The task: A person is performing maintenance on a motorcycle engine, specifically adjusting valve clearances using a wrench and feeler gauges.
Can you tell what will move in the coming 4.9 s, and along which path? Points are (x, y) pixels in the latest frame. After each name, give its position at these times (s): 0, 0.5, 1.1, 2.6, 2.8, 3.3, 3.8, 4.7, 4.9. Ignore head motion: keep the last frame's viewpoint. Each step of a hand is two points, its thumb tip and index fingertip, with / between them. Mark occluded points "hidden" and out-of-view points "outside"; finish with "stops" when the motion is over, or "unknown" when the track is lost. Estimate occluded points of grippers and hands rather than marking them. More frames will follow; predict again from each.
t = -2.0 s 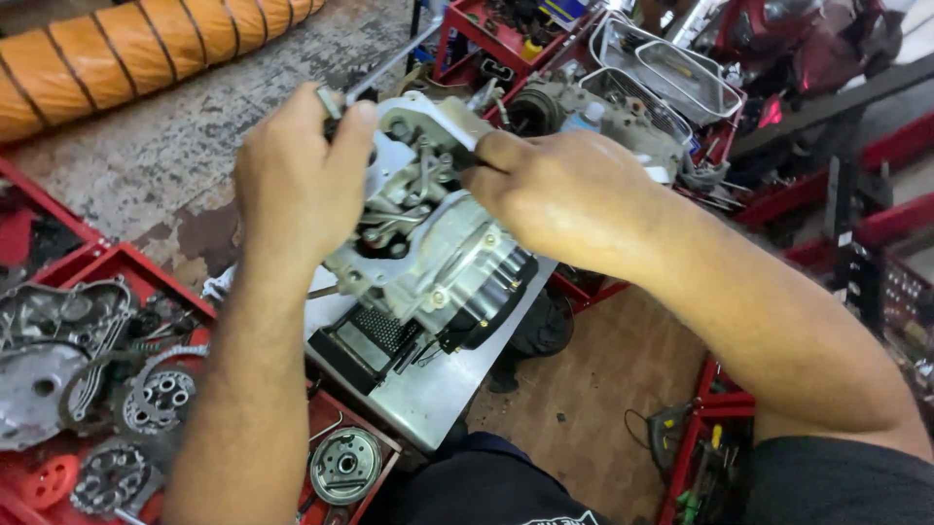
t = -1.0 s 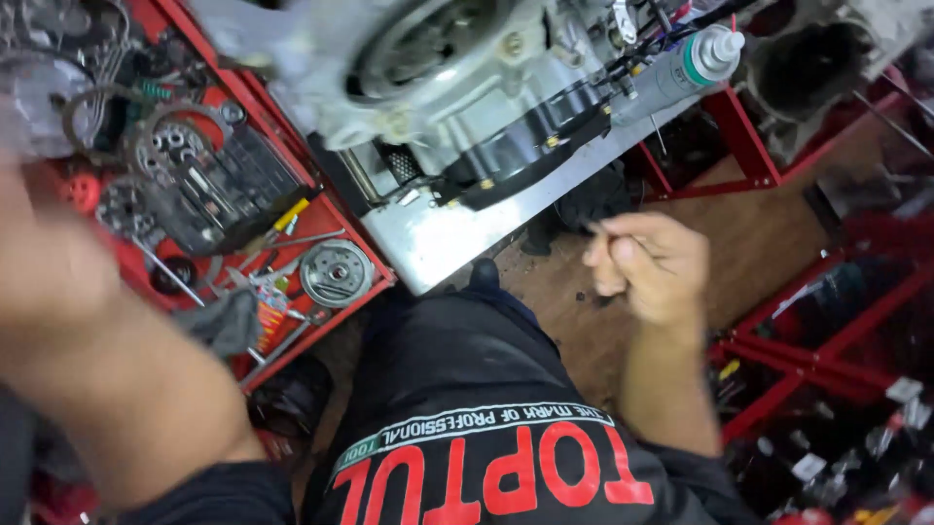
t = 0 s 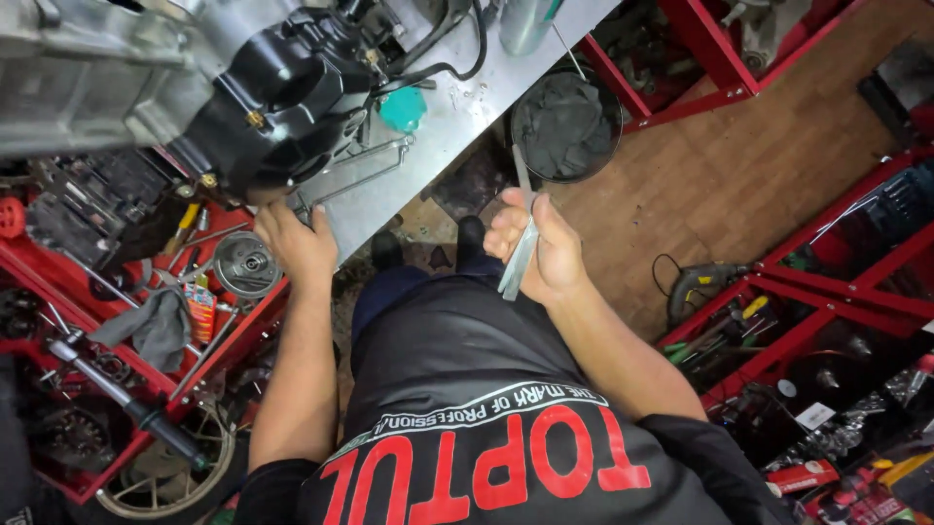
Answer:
steel feeler gauge set: (521, 245) (460, 229) (403, 243) (417, 251) (450, 246) (493, 256) (466, 231) (422, 236) (400, 250)
left hand: (318, 209)/(284, 199) (424, 254)/(429, 257) (308, 218)/(316, 219) (406, 328)/(417, 331) (400, 346)/(420, 349) (442, 300)/(447, 251) (421, 269)/(405, 214) (366, 281)/(369, 262) (387, 281)/(387, 255)
right hand: (546, 198)/(507, 194) (517, 188)/(471, 161) (453, 231)/(420, 206) (448, 290)/(401, 238) (457, 268)/(442, 244) (534, 242)/(515, 210) (500, 217)/(479, 159) (409, 253)/(415, 227) (403, 235)/(388, 219)

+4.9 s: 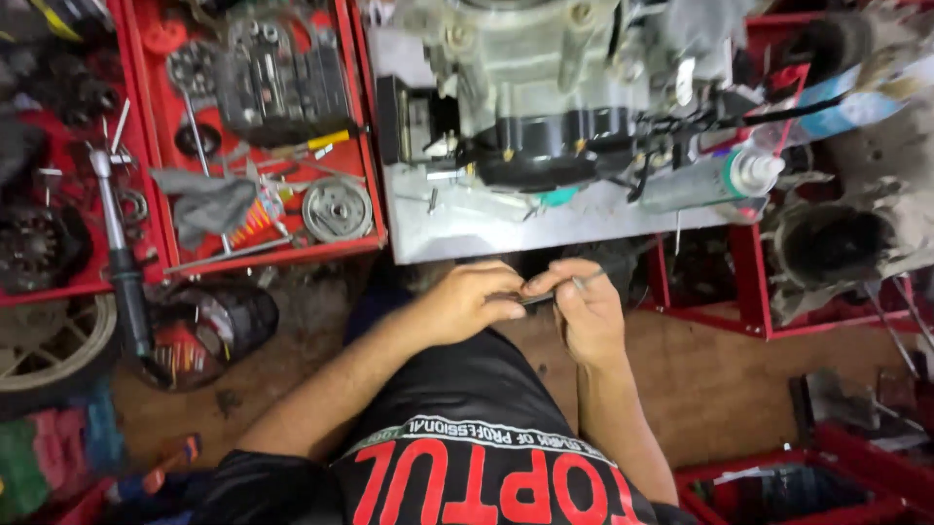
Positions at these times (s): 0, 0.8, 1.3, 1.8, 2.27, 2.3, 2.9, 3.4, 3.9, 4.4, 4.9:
steel feeler gauge set: (552, 293) (525, 295) (535, 306) (533, 312) (543, 326) (544, 328) (517, 282) (455, 251) (504, 199) outside outside
small T-shaped valve adjusting tool: (419, 200) (419, 200) (419, 200) (419, 200) (433, 206) (434, 205) (426, 177) (361, 173) (299, 105) outside outside
left hand: (526, 309)/(534, 290) (531, 299)/(527, 293) (535, 311)/(547, 302) (514, 299)/(517, 297) (427, 224)/(428, 218) (421, 219)/(422, 214) (416, 186)/(419, 185) (401, 216)/(396, 224) (356, 177)/(403, 128) outside outside
right hand: (568, 284)/(555, 266) (509, 310)/(531, 288) (537, 322)/(549, 310) (530, 330)/(539, 316) (529, 317)/(540, 317) (530, 319)/(538, 319) (498, 268)/(503, 273) (445, 246)/(449, 247) (488, 183)/(483, 205) outside outside

